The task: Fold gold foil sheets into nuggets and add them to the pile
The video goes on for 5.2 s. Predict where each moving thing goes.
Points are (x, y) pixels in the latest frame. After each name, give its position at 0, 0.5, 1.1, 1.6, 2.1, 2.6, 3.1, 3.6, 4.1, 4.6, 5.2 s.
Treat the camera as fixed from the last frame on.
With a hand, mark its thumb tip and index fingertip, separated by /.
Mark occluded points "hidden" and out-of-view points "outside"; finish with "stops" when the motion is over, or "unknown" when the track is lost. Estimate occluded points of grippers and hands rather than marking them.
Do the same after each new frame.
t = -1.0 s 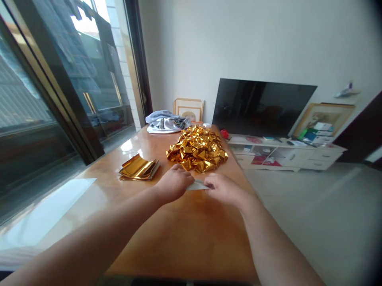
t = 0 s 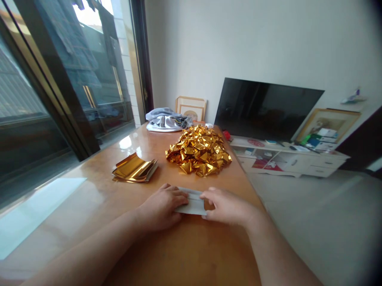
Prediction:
left hand: (179, 214)/(188, 208) (185, 199)/(187, 203) (179, 199)/(191, 192) (185, 204)/(190, 203) (185, 205)/(190, 203) (185, 205)/(184, 208) (185, 206)/(185, 207) (184, 207)/(184, 210) (186, 206)/(190, 206) (184, 214)/(193, 207) (188, 222)/(193, 209)
right hand: (207, 215)/(204, 209) (203, 203)/(206, 208) (204, 202)/(207, 207) (205, 199)/(208, 199) (201, 206)/(204, 211) (202, 215)/(202, 211) (203, 216)/(201, 209) (203, 217)/(201, 208) (203, 217)/(200, 205) (203, 224)/(200, 203) (206, 225)/(200, 204)

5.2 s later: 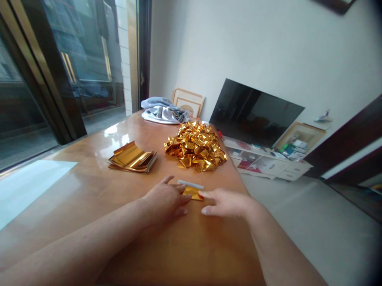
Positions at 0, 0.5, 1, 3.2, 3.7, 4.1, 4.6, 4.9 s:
gold foil sheet with white backing: (191, 191) (190, 190) (191, 192) (182, 188) (182, 187) (181, 189) (186, 189) (190, 190)
left hand: (188, 213)/(193, 201) (190, 215)/(193, 202) (190, 215)/(192, 202) (172, 191)/(175, 192) (172, 184)/(172, 187) (174, 182)/(176, 181) (180, 184)/(179, 182) (179, 184)/(178, 184)
right hand: (207, 215)/(199, 197) (208, 212)/(196, 196) (218, 214)/(209, 203) (179, 195)/(188, 196) unknown

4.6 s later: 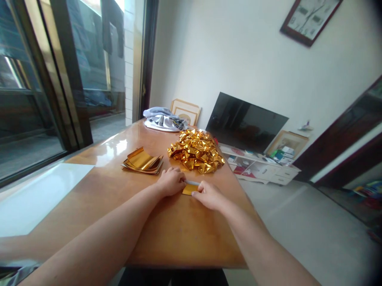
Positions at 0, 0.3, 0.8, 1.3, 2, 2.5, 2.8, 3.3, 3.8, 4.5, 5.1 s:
left hand: (185, 184)/(184, 183) (185, 184)/(183, 184) (184, 187)/(185, 185) (185, 189)/(189, 181) (189, 189)/(192, 188) (183, 187)/(186, 182) (189, 185)/(185, 185) (182, 186)/(184, 182) (179, 185)/(181, 182) (176, 191)/(180, 194) (181, 189)/(179, 191)
right hand: (194, 194)/(198, 195) (207, 186)/(208, 182) (204, 191)/(204, 190) (207, 192)/(204, 191) (205, 187)/(204, 178) (200, 197)/(194, 195) (196, 199)/(190, 196) (189, 199)/(189, 196) (191, 193)/(189, 196) (191, 190)/(191, 195) (192, 190)/(193, 193)

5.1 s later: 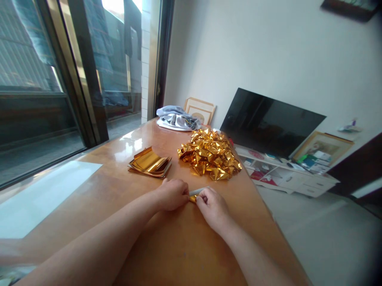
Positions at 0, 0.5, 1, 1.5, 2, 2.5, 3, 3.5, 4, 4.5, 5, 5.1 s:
gold foil sheet with white backing: (193, 195) (194, 196) (194, 196) (195, 196) (197, 197) (201, 195) (204, 197) (197, 197) (193, 197) stops
left hand: (188, 197)/(187, 199) (190, 195)/(185, 199) (191, 194)/(185, 197) (192, 194)/(187, 196) (191, 195)/(195, 197) stops
right hand: (201, 199)/(203, 203) (202, 197)/(202, 202) (202, 197)/(201, 201) (201, 198)/(202, 199) (205, 198)/(201, 197) (203, 210)/(192, 201) (217, 217)/(205, 208) (198, 200)/(200, 198) (193, 202)/(199, 205) (190, 199)/(196, 202) stops

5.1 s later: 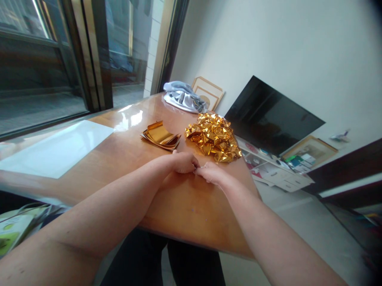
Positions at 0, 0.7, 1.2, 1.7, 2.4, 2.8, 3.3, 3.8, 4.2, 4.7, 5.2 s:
gold foil sheet with white backing: (196, 169) (205, 172) (205, 172) (207, 174) (211, 176) (210, 177) (208, 174) stops
left hand: (195, 171)/(199, 174) (196, 169)/(198, 169) (197, 169)/(196, 168) (198, 163)/(201, 159) (205, 180)/(205, 178) (206, 181)/(206, 180) (206, 180)/(201, 180) (204, 176)/(201, 180) (203, 175)/(199, 178) stops
right hand: (194, 172)/(198, 174) (212, 168)/(211, 163) (214, 169)/(215, 169) (212, 176)/(214, 172) (214, 174)/(215, 172) (219, 182)/(216, 181) (213, 185)/(213, 184) (210, 179)/(214, 183) (211, 178)/(214, 182) (215, 179)/(216, 184) (215, 178)/(215, 182)

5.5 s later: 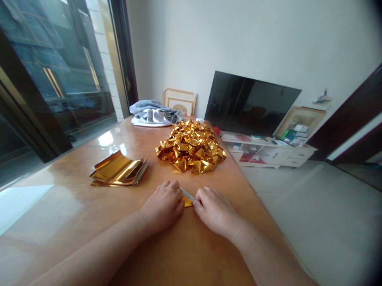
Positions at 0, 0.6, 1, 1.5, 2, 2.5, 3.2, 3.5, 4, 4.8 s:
left hand: (184, 200)/(179, 205) (183, 201)/(187, 202) (183, 202)/(188, 202) (180, 198)/(189, 202) (180, 197)/(189, 202) (180, 202)/(189, 203) (181, 202)/(190, 202) (180, 200)/(189, 202) (177, 201)/(185, 197) (178, 204)/(183, 202)
right hand: (198, 201)/(200, 205) (198, 202)/(200, 204) (202, 200)/(201, 202) (198, 212)/(194, 211) (197, 214)/(192, 209) (191, 217)/(185, 214) (184, 219)/(179, 216) (189, 219)/(178, 214) (198, 194)/(199, 199) (193, 200)/(197, 200)

